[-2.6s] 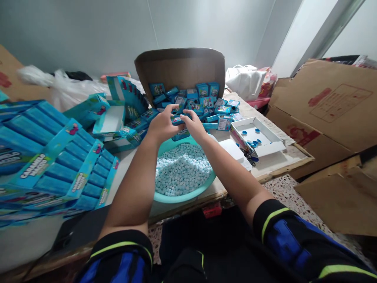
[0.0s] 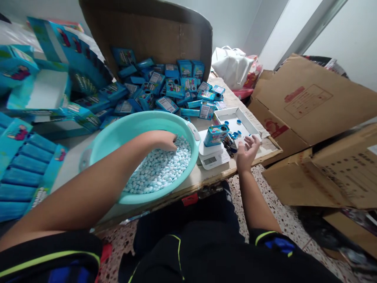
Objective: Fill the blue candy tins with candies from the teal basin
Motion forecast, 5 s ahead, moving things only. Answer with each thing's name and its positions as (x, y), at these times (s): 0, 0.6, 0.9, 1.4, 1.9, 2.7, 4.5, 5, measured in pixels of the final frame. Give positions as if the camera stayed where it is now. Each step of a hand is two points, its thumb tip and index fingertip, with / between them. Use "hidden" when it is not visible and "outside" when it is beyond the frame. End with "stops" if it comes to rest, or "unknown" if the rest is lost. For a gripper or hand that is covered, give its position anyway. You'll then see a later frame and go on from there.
blue candy tin: (216, 134) (216, 134) (216, 134) (216, 134) (216, 134) (216, 134) (161, 108) (161, 102)
left hand: (176, 151)/(173, 146) (176, 154)/(172, 151) (178, 142)/(172, 143) (178, 137)/(176, 137) (177, 138)/(177, 137) (170, 140)/(175, 137) (172, 108)/(166, 93) (148, 86)/(147, 83)
right hand: (241, 143)/(251, 136) (243, 142)/(246, 140) (243, 143)/(243, 142) (245, 144)/(246, 142) (243, 144)/(243, 142) (243, 144)/(242, 142) unknown

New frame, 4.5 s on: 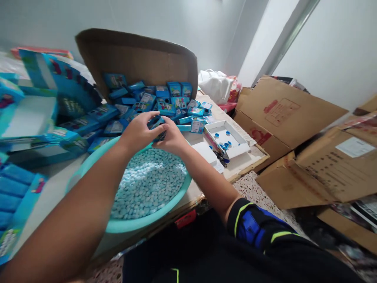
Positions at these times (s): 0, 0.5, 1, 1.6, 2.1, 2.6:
left hand: (168, 126)/(161, 113) (144, 108)/(143, 105) (132, 106)/(146, 113) (131, 112)/(157, 109) (129, 112)/(157, 111) (130, 116)/(155, 114)

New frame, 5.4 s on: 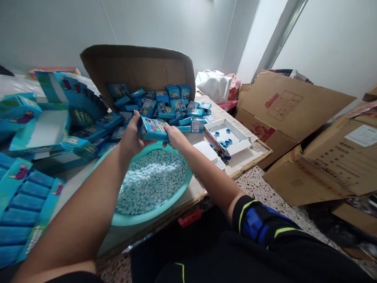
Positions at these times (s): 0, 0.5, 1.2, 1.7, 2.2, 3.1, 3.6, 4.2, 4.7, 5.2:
blue candy tin: (154, 130) (154, 128) (160, 118) (213, 142) (210, 146) (210, 146) (211, 150) (152, 162) (119, 187) hidden
left hand: (138, 110)/(156, 119) (144, 120)/(155, 117) (140, 112)/(148, 108) (171, 157)/(170, 153) unknown
right hand: (161, 122)/(160, 132) (162, 121)/(161, 130) (159, 131)/(164, 120) (212, 149)/(220, 137) (226, 151)/(237, 138) (239, 152)/(240, 148) (213, 160)/(220, 141) (152, 176)/(153, 147) (132, 181)/(132, 159) (129, 230)/(138, 229)

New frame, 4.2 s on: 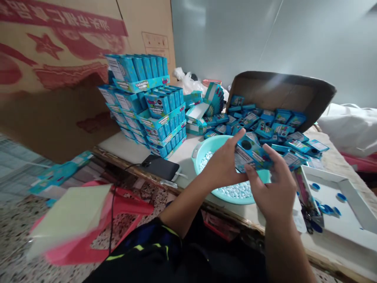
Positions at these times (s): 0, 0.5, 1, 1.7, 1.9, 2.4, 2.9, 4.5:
blue candy tin: (252, 155) (219, 154) (143, 103) (156, 110) (154, 111) hidden hidden hidden
left hand: (256, 173)/(249, 130) (227, 164)/(221, 148) (151, 101)/(140, 87) (167, 115)/(149, 99) (165, 118)/(138, 100) (225, 115)/(227, 109) (248, 128)/(242, 121) (229, 152)/(236, 142)
right hand: (246, 163)/(261, 146) (230, 156)/(235, 143) (203, 181)/(203, 186) (206, 181)/(205, 182) (210, 181)/(206, 185) (209, 177)/(211, 179) (208, 176)/(210, 179) unknown

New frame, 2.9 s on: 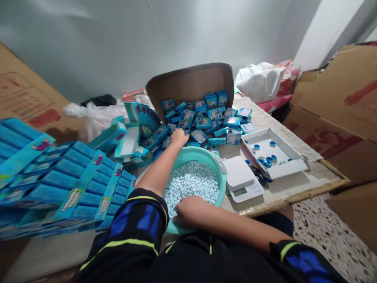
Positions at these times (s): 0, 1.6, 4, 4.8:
blue candy tin: hidden (187, 168) (196, 178) (187, 175)
left hand: (192, 135)/(184, 131) (186, 174)/(186, 159) (197, 185)/(202, 183) (189, 179)/(185, 168)

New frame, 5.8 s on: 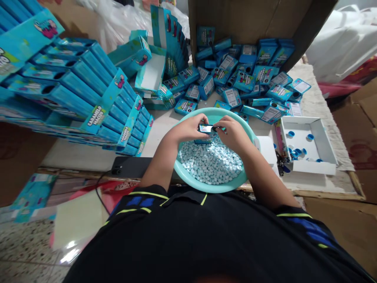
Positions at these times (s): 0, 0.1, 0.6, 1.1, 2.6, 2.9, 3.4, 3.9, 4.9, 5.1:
blue candy tin: (206, 132) (206, 132) (208, 130) (205, 129) (214, 133) (214, 133) (216, 130) (211, 122) (205, 118) (205, 118)
left hand: (209, 138)/(207, 126) (209, 138)/(207, 127) (209, 136)/(209, 123) (207, 133)/(210, 121) (216, 140)/(219, 129) (216, 141)/(220, 131) (217, 138)/(217, 132) (212, 127)/(216, 122) (208, 123)/(204, 116) (208, 122)/(204, 116)
right hand: (217, 128)/(210, 128) (219, 128)/(211, 128) (223, 124)/(215, 119) (200, 165)/(208, 145) (231, 110)/(231, 116) (227, 112)/(228, 117) (229, 112)/(229, 118) (223, 118)/(219, 113) (219, 121)/(212, 116) (218, 122)/(211, 114)

